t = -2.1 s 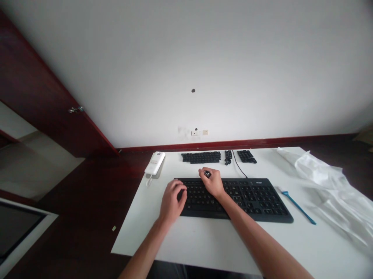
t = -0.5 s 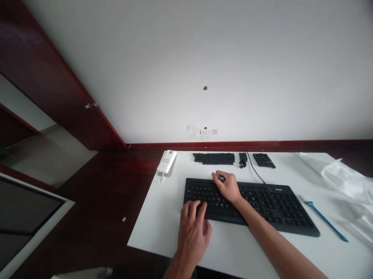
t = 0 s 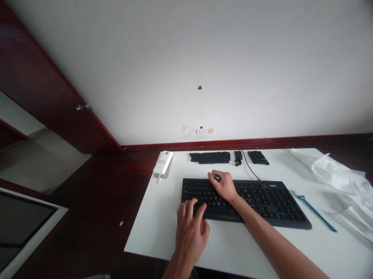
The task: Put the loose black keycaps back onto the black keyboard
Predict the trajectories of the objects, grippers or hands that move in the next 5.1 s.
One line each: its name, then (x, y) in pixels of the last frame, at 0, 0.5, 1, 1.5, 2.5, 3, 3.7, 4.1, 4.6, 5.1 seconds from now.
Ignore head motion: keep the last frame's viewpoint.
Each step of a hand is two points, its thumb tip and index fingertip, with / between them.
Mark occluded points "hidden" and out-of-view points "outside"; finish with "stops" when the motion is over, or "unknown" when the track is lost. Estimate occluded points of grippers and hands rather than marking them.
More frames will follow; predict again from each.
black keyboard: (241, 201) (235, 200) stops
small black and silver tool: (217, 177) (286, 200) (312, 227) (309, 228) (231, 183) (207, 169) (214, 172) (218, 197) (212, 198) (209, 198)
black keycap: hidden hidden hidden hidden (200, 162) (202, 169) (205, 171) (207, 196) (205, 200) hidden
left hand: (201, 220)/(206, 205) (194, 212)/(191, 196) (189, 206)/(185, 191) (180, 202)/(176, 191) (174, 211)/(172, 218) (175, 210)/(172, 219) (176, 210)/(175, 215) stops
right hand: (209, 173)/(216, 183) (268, 188)/(273, 198) (290, 216)/(302, 217) (286, 216)/(298, 217) (202, 166)/(200, 162) (204, 169)/(201, 169) (207, 173)/(205, 171) (210, 198)/(207, 194) (207, 203)/(204, 199) (209, 203)/(206, 200)

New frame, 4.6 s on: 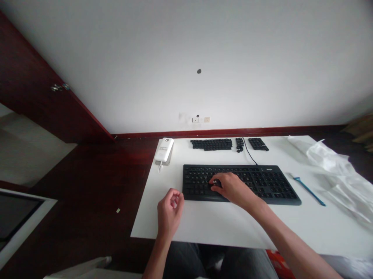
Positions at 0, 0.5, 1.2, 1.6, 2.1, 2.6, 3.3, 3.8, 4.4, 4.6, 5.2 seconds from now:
small black and silver tool: (217, 183) (214, 183) (218, 180) (221, 178) (232, 170) (221, 174) (219, 184) (220, 187) (222, 186) (222, 186) (216, 189)
right hand: (213, 187)/(209, 184) (215, 188)/(211, 185) (215, 188)/(212, 186) (215, 184)/(212, 179) (218, 163)/(228, 178) (209, 168)/(217, 182) (210, 185)/(205, 183) (214, 188)/(208, 186) (216, 186)/(210, 183) (216, 186)/(210, 184) (216, 190)/(209, 186)

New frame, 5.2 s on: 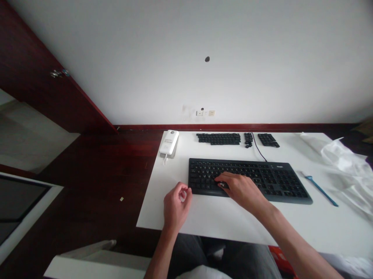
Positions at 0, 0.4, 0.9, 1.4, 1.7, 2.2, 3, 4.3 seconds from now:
small black and silver tool: (223, 184) (224, 184) (227, 183) (226, 183) (226, 182) (224, 183) (244, 167) (226, 176)
right hand: (223, 185)/(215, 181) (221, 184)/(216, 181) (221, 182)/(217, 179) (220, 183)/(216, 180) (221, 182)/(216, 179) (220, 183)/(216, 180) (226, 159)/(236, 176) (215, 168)/(219, 183)

